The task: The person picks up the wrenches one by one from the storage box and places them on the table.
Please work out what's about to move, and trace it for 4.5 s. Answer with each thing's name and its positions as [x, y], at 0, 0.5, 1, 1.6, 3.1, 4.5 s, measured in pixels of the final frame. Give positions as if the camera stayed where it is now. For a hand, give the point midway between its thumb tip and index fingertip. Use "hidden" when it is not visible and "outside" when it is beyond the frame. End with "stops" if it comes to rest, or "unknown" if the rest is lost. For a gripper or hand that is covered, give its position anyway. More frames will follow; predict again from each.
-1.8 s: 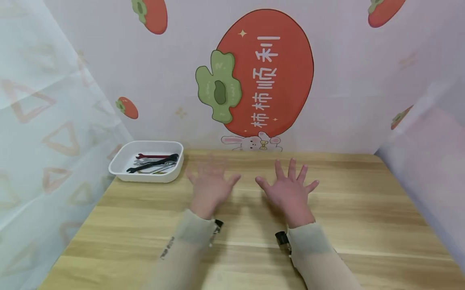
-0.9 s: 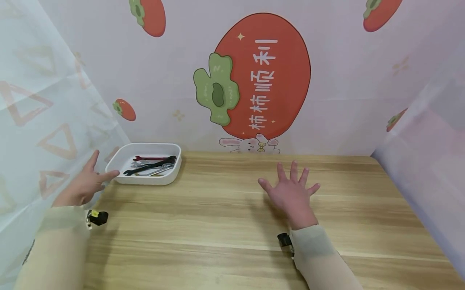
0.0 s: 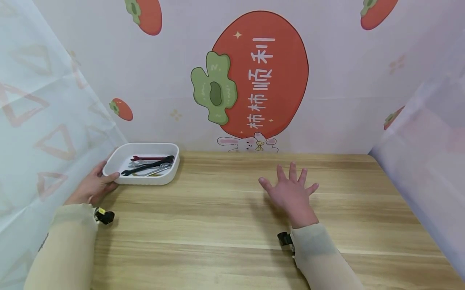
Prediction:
white plastic storage box: [142, 164] [145, 166] [155, 167] [170, 170] [230, 182] [243, 190]
left hand: [112, 166] [118, 169] [126, 172] [140, 174] [203, 186] [205, 183]
right hand: [271, 173] [267, 172] [261, 177] [258, 179] [267, 178] [280, 181]

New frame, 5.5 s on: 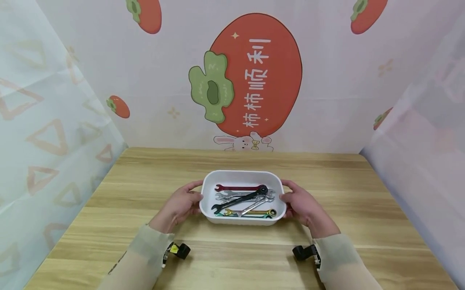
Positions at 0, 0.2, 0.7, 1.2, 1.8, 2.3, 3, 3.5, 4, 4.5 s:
right hand: [280, 189] [280, 190] [280, 190] [280, 190] [280, 190] [280, 190] [280, 190] [279, 190] [291, 172] [261, 171]

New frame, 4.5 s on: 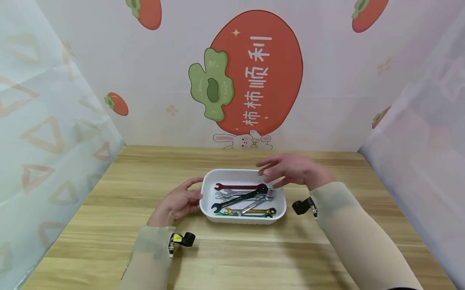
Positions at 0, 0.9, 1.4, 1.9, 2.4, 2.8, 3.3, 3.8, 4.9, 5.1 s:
black combination wrench: [240, 198] [240, 198] [240, 198] [240, 198] [240, 198] [240, 198] [238, 200] [240, 199] [245, 185] [247, 178]
right hand: [261, 169] [247, 181] [245, 191] [236, 191] [242, 196] [246, 194] [241, 199] [244, 200] [247, 188] [248, 182]

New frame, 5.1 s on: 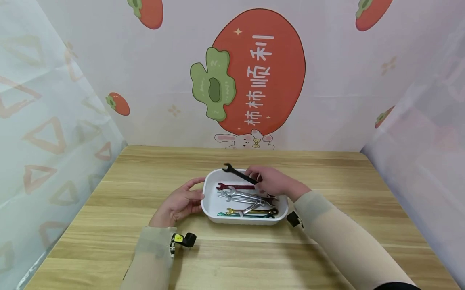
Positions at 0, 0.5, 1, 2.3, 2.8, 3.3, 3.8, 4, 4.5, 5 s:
black combination wrench: [248, 179] [259, 168] [293, 175] [382, 208] [384, 208] [387, 208] stops
right hand: [250, 183] [259, 168] [292, 170] [385, 201] unknown

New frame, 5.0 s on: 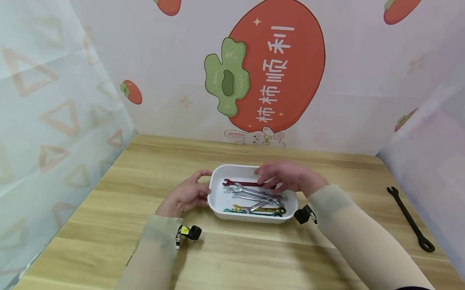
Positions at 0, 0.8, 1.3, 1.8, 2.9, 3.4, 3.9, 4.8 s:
small silver combination wrench: [253, 199] [253, 199] [255, 201] [255, 200] [260, 192] [267, 177] [289, 173] [362, 203]
right hand: [258, 175] [251, 188] [252, 196] [254, 200] [255, 191] [264, 174] [287, 167] [362, 196]

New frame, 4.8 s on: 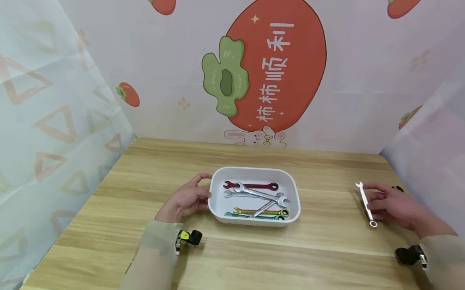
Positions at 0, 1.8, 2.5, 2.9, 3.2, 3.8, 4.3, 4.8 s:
small silver combination wrench: [366, 204] [403, 215] stops
right hand: [365, 196] [397, 201] [285, 164] [264, 172] [257, 179] [256, 191] stops

